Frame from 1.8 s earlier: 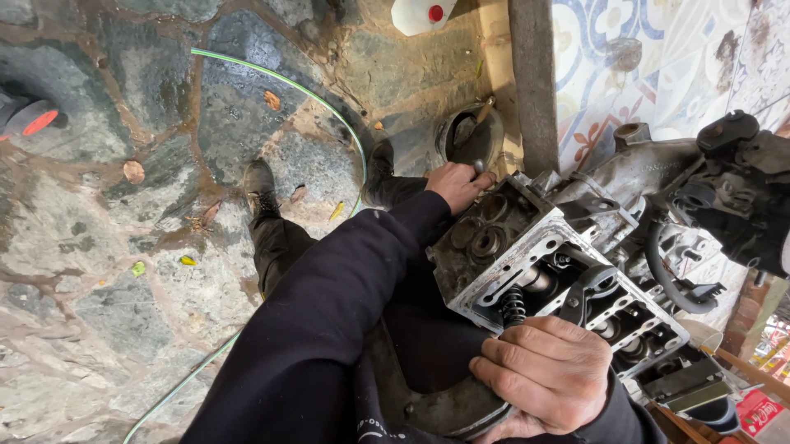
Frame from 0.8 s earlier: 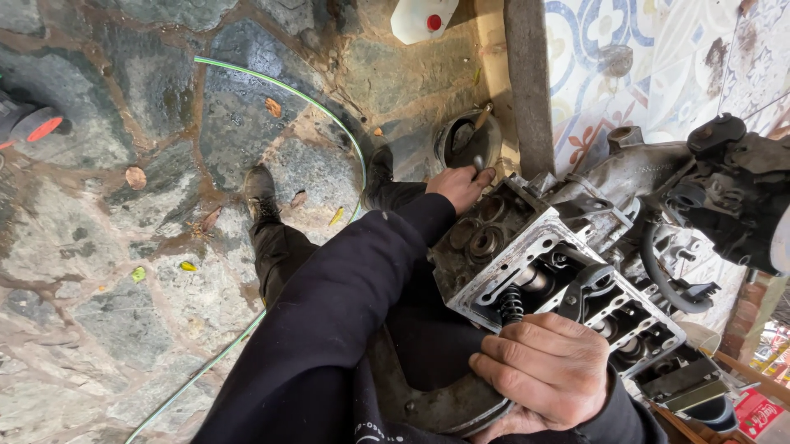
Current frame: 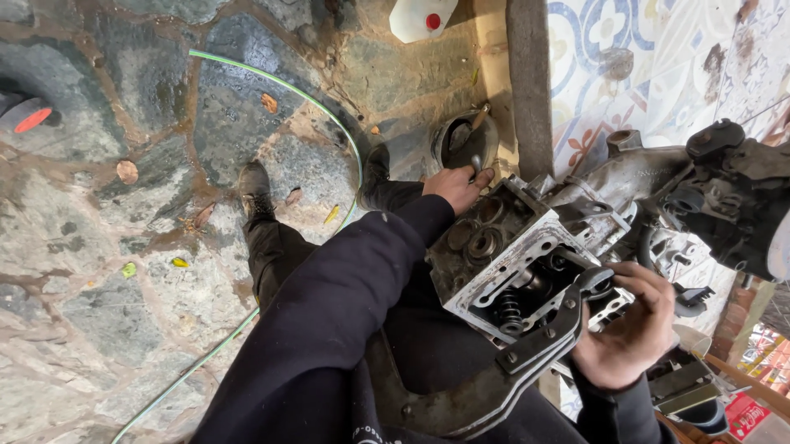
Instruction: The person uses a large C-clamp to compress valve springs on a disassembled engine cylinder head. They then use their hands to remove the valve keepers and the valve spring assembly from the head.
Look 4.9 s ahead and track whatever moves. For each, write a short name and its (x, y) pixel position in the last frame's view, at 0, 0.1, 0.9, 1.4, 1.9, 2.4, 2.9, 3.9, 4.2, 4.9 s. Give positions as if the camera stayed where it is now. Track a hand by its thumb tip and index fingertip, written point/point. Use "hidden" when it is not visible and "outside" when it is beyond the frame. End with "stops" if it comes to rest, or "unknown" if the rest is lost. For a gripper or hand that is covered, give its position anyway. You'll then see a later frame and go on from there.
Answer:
left hand: (491, 169)/(467, 187) (491, 169)/(466, 188) (491, 166)/(467, 180) (489, 164)/(467, 179) (489, 165)/(467, 181) (476, 192)/(468, 171) (470, 201)/(476, 161) (467, 214)/(468, 163) (465, 213)/(464, 166) (459, 213)/(452, 173)
right hand: (595, 302)/(635, 292) (574, 284)/(624, 278) (573, 259)/(599, 253) (605, 261)/(604, 257) (599, 260)/(598, 255) (514, 394)/(505, 363) (470, 442)/(463, 374) stops

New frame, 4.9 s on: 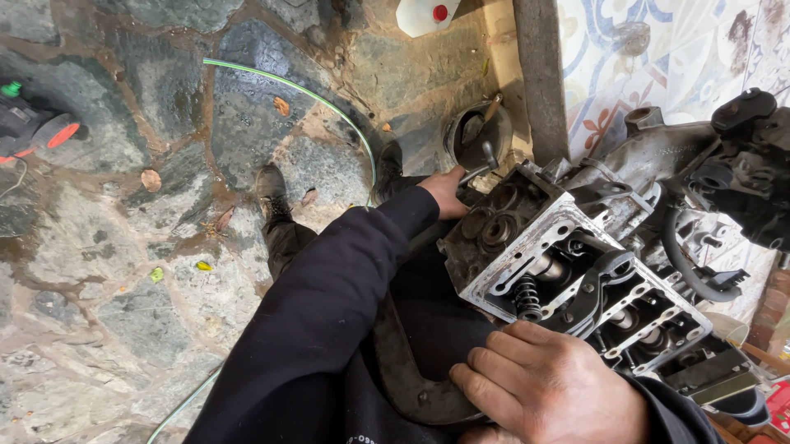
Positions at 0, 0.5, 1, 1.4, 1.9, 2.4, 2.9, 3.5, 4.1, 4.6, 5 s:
left hand: (468, 213)/(461, 173) (474, 213)/(467, 176) (467, 202)/(496, 133) (480, 200)/(488, 143) (499, 186)/(490, 170) (473, 212)/(488, 161) (468, 217)/(484, 156) (470, 208)/(479, 155) (471, 213)/(475, 157) (478, 211)/(481, 160) (472, 214)/(480, 161)

